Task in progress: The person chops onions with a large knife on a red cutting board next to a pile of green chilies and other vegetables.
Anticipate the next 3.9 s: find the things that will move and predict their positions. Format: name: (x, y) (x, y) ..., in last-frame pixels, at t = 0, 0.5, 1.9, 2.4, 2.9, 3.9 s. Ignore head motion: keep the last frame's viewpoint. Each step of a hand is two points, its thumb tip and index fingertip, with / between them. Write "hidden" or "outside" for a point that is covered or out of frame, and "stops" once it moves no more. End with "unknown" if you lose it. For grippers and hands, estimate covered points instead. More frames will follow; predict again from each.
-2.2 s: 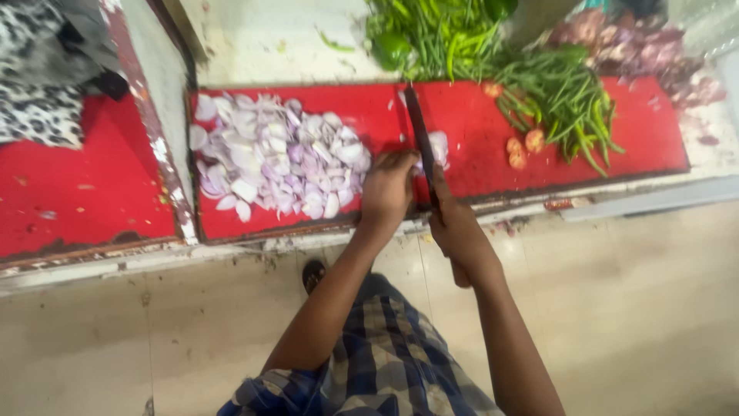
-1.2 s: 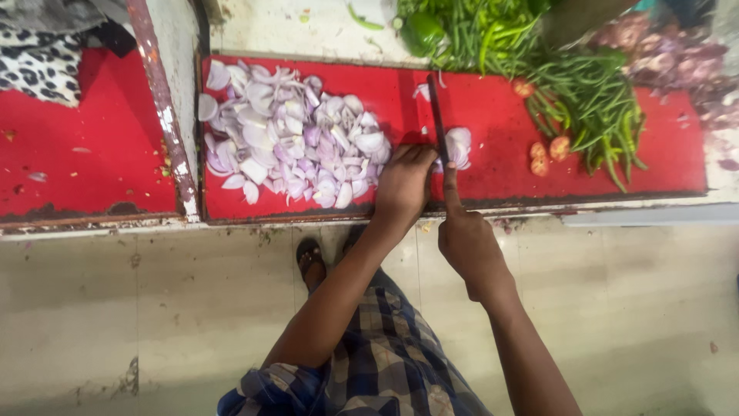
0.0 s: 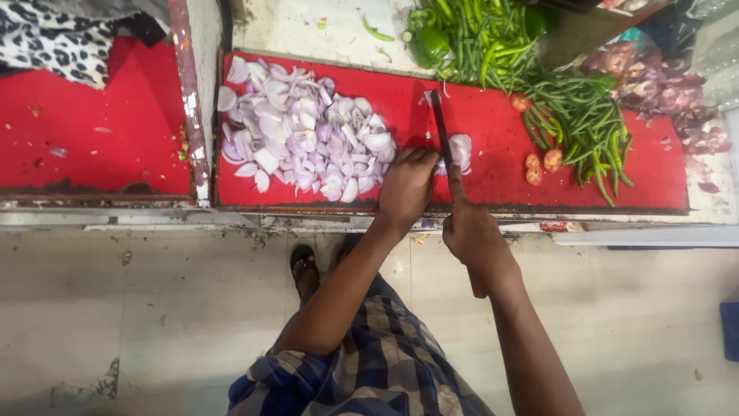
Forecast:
large serrated knife: (454, 181) (450, 176) (450, 172) (445, 177) (519, 214) (471, 205)
purple onion piece: (449, 157) (451, 147) (453, 152) (453, 148) (480, 157) (466, 173)
left hand: (430, 169)/(439, 156) (430, 164)/(442, 149) (425, 170)/(437, 157) (425, 169)/(436, 156) (459, 170)/(482, 160) (458, 185)/(473, 153)
right hand: (453, 220)/(459, 164) (448, 226)/(462, 171) (457, 222)/(460, 169) (450, 223)/(457, 171) (505, 250)/(539, 203) (459, 250)/(486, 203)

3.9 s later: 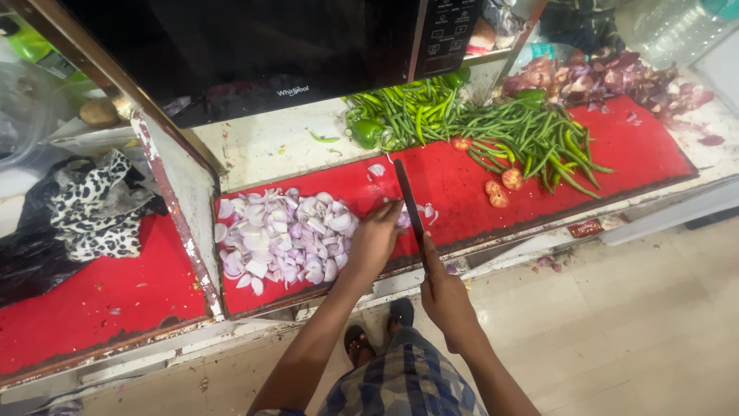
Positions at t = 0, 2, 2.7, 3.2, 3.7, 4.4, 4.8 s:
large serrated knife: (420, 239) hidden (408, 254) (414, 240) (387, 235) (390, 231) (414, 240)
purple onion piece: (404, 215) hidden (389, 208) (390, 212) (351, 221) hidden hidden
left hand: (403, 227)/(402, 198) (327, 249)/(324, 228) (384, 218)/(382, 200) (370, 230)/(372, 212) (318, 237)/(322, 207) (360, 229)/(361, 214) (321, 166)/(320, 149)
right hand: (429, 282)/(431, 233) (298, 313)/(259, 282) (416, 299)/(416, 247) (422, 279)/(422, 232) (397, 268)/(394, 222) (399, 269)/(398, 224) (425, 273)/(420, 230)

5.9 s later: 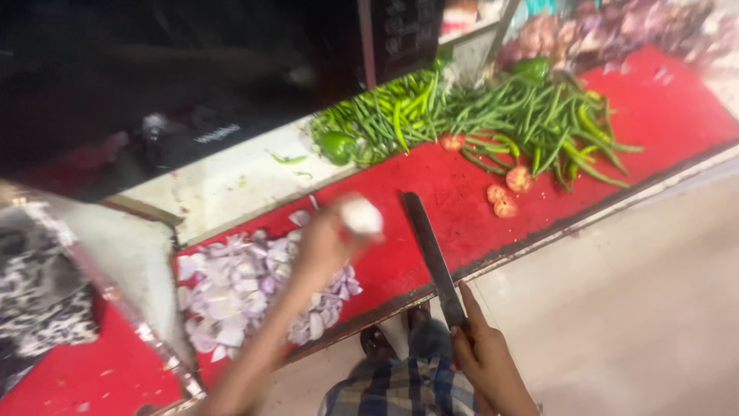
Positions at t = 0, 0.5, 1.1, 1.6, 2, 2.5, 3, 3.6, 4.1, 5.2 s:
large serrated knife: (448, 295) (440, 272) (428, 266) (422, 251) (418, 253) (479, 232) (458, 257) (435, 264) (475, 283) (527, 257)
peeled whitish onion: (360, 217) (406, 247) (400, 244) (399, 228) (399, 228) (405, 250) (389, 213) (394, 212) (350, 168) (401, 235)
left hand: (378, 238)/(364, 205) (424, 262)/(396, 212) (412, 259)/(364, 195) (423, 122)/(389, 71) (418, 115)/(398, 79) (399, 258)/(410, 227) (395, 206)/(381, 185) (400, 223)/(385, 201) (353, 183)/(335, 150) (403, 246)/(397, 215)
right hand: (454, 332)/(460, 278) (457, 328)/(461, 269) (455, 326)/(439, 266) (456, 312)/(432, 255) (442, 295)/(431, 241) (489, 267)/(490, 213) (474, 295)/(468, 239) (447, 307)/(449, 252) (516, 314)/(473, 278) (549, 309)/(540, 270)

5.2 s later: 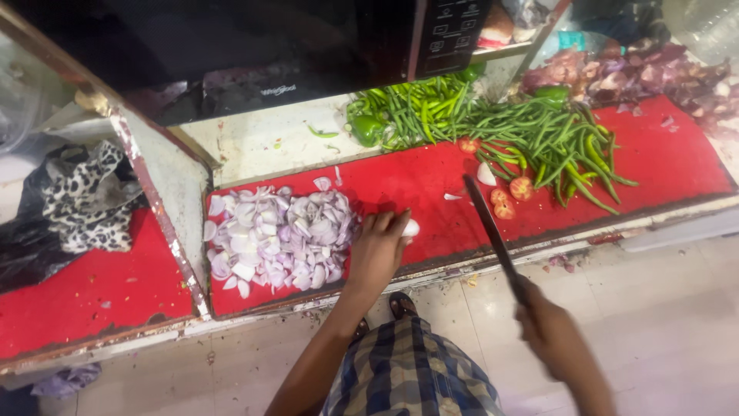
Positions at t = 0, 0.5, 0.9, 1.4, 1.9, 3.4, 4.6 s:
large serrated knife: (508, 268) (482, 294) (527, 364) (558, 361) (552, 277) (416, 228) (413, 227)
left hand: (408, 239)/(407, 213) (399, 260)/(396, 241) (390, 254)/(389, 238) (401, 232)/(399, 214) (404, 232)/(402, 215) (401, 226)/(399, 215) (398, 224)/(397, 211)
right hand: (520, 313)/(518, 281) (494, 340)/(486, 292) (540, 395)/(537, 367) (553, 378)/(553, 363) (555, 324)/(570, 281) (425, 272)/(424, 224) (420, 270)/(418, 216)

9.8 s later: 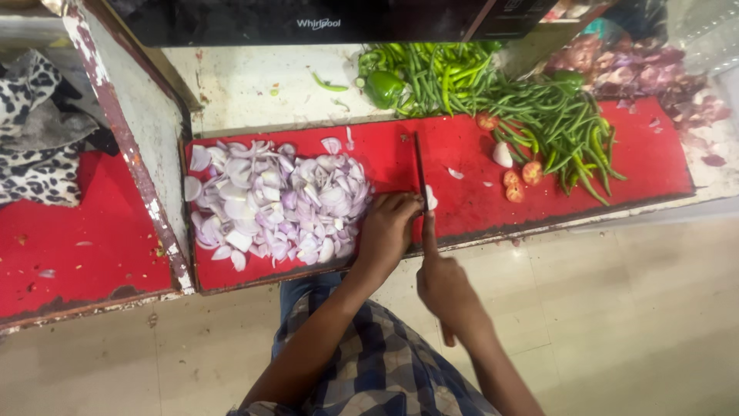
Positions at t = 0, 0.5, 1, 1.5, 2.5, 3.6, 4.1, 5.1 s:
right hand: (426, 271)/(437, 214) (438, 264)/(444, 205) (426, 277)/(443, 224) (430, 265)/(439, 206) (423, 273)/(436, 220) (423, 271)/(431, 217) (442, 265)/(443, 212) (422, 271)/(432, 220)

